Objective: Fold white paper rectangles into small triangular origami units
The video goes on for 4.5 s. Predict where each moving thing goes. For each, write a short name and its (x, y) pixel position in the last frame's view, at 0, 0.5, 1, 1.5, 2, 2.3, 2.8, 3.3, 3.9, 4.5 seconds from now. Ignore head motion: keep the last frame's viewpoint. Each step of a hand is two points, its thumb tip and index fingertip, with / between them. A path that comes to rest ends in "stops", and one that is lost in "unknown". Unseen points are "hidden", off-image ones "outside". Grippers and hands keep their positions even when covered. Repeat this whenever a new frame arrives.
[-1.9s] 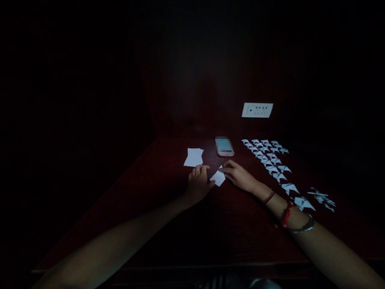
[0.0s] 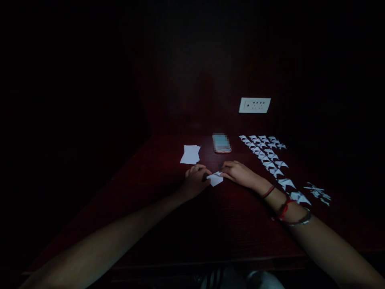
right hand: (221, 176)/(220, 174) (220, 168)/(224, 172) (226, 171)/(226, 171) (224, 173)/(217, 172) (225, 173)/(221, 174) (224, 177)/(225, 173) (221, 171)/(222, 169) (227, 176)/(227, 169) (222, 170)/(223, 169) (220, 177)/(216, 173)

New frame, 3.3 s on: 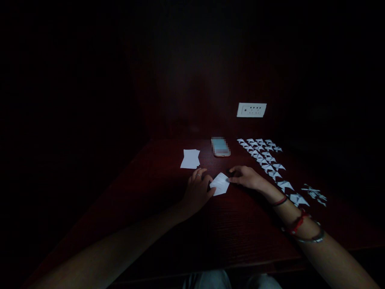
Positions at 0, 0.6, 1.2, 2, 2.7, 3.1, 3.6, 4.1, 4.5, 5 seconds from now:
left hand: (213, 189)/(212, 183) (214, 189)/(213, 177) (214, 190)/(213, 185) (214, 184)/(212, 188) (213, 185)/(212, 187) (214, 188)/(214, 186) (212, 185)/(214, 185) (215, 180)/(217, 180) stops
right hand: (230, 180)/(229, 173) (225, 175)/(225, 173) (223, 182)/(219, 178) (224, 182)/(220, 178) (223, 185)/(216, 182) (221, 185)/(217, 184) (219, 185)/(217, 180) (219, 179)/(218, 178) (220, 179)/(219, 180) (220, 178)/(217, 181)

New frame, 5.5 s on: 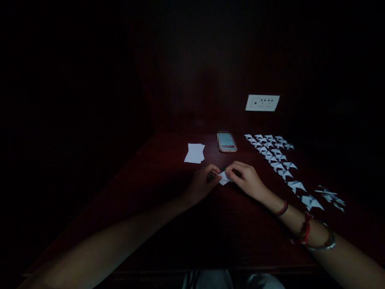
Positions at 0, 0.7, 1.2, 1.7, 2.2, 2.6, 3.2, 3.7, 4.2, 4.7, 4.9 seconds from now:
left hand: (221, 177)/(221, 174) (220, 176)/(219, 178) (220, 177)/(220, 179) (220, 178)/(222, 180) (218, 174)/(219, 179) (219, 179)/(219, 181) (216, 175)/(217, 179) (215, 173)/(214, 177) (217, 178)/(216, 172) (218, 184)/(223, 178) (218, 184)/(223, 178)

